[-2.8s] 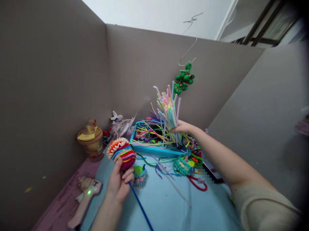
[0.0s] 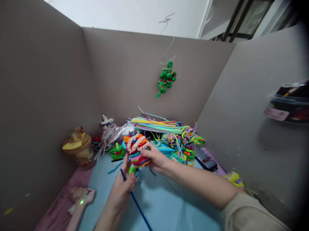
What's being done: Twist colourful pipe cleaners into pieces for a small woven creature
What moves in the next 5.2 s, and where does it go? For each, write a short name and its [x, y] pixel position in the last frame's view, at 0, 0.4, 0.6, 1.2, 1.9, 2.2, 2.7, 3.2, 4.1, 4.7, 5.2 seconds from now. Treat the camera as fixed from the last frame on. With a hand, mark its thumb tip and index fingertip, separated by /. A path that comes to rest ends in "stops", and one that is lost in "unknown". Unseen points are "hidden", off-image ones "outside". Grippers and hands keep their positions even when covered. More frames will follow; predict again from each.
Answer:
rainbow-striped woven creature: [138, 150] [142, 135] stops
dark blue pipe cleaner: [138, 205] [136, 203] [138, 204] [119, 178] [126, 167] [129, 170] [131, 166] [115, 194] [138, 177] [164, 188] [159, 194]
left hand: [136, 172]/[129, 156] [129, 167]/[125, 155] [122, 165]/[123, 156] [101, 167]/[105, 160] [119, 164]/[117, 163] [120, 166]/[117, 165] [133, 176]/[133, 166] [136, 205]/[138, 200] [145, 218]/[139, 188] [147, 221]/[147, 203] [150, 223]/[151, 210]
right hand: [141, 150]/[140, 139] [140, 143]/[146, 129] [144, 142]/[148, 131] [122, 182]/[115, 173] [127, 172]/[124, 163] [143, 175]/[141, 176] [157, 187]/[156, 189] [152, 204]/[147, 199] outside/[140, 227] [153, 219]/[148, 217] [155, 217]/[150, 216]

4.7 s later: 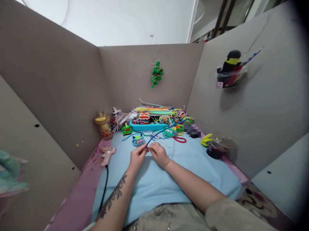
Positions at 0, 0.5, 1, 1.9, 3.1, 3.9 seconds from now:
dark blue pipe cleaner: [156, 135] [154, 138] [159, 143] [168, 146] [168, 144] [165, 153]
left hand: [147, 149]/[147, 144] [149, 151]/[149, 146] [146, 149]/[146, 147] [146, 150]/[148, 150] [146, 151]/[149, 150] [143, 146]/[143, 147]

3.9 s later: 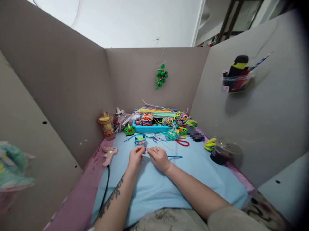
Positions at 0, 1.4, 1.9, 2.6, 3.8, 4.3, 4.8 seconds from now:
dark blue pipe cleaner: [168, 156] [180, 160] [176, 161] [163, 158] [163, 138] [166, 137] [171, 137]
left hand: [145, 148]/[145, 148] [154, 150]/[155, 154] [153, 150]/[154, 146] [144, 147]/[145, 148] [152, 150]/[150, 149] [152, 150]/[151, 151] [153, 152]/[152, 151]
right hand: [150, 153]/[145, 149] [160, 154]/[156, 154] [156, 151]/[153, 152] [152, 155]/[149, 153] [153, 147]/[152, 147] [154, 149]/[154, 148] [155, 148]/[155, 148]

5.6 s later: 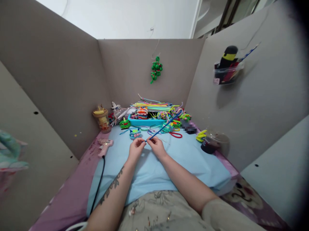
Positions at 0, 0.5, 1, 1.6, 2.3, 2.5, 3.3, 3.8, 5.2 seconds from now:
dark blue pipe cleaner: [164, 127] [163, 133] [165, 129] [162, 126] [160, 129] [161, 129] [160, 130] [160, 130] [162, 141]

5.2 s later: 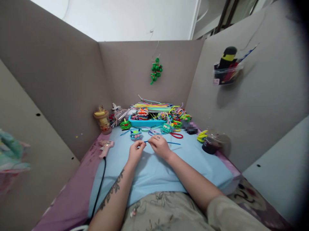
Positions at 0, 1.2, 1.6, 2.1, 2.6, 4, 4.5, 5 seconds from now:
dark blue pipe cleaner: [163, 142] [147, 141] [162, 145] [166, 147] [162, 146] [158, 144] [159, 147] [157, 148]
left hand: [145, 143]/[145, 145] [143, 143]/[144, 142] [142, 142]/[143, 142] [147, 144]/[143, 143] [146, 144]/[146, 146] [146, 143]/[146, 145] [148, 145]/[149, 145] [150, 149]/[151, 151]
right hand: [150, 142]/[148, 142] [145, 143]/[148, 143] [143, 146]/[146, 149] [147, 143]/[146, 143] [148, 142]/[147, 144] [149, 143]/[149, 144] [149, 142]/[149, 143] [150, 144]/[150, 146]

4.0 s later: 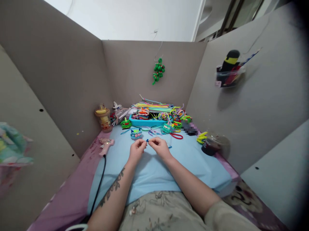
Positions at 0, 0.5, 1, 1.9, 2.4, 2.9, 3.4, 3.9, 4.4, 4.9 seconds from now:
dark blue pipe cleaner: [158, 144] [160, 147] [158, 148] [149, 144] [161, 152] [156, 146] [149, 134] [148, 127] [148, 133] [167, 145]
left hand: [146, 142]/[146, 145] [148, 144]/[149, 145] [150, 148]/[151, 150] [149, 147]/[146, 149] [147, 146]/[147, 151] [146, 144]/[148, 140] [144, 144]/[145, 143] [147, 144]/[147, 142] [149, 146]/[149, 145] [149, 147]/[151, 146]

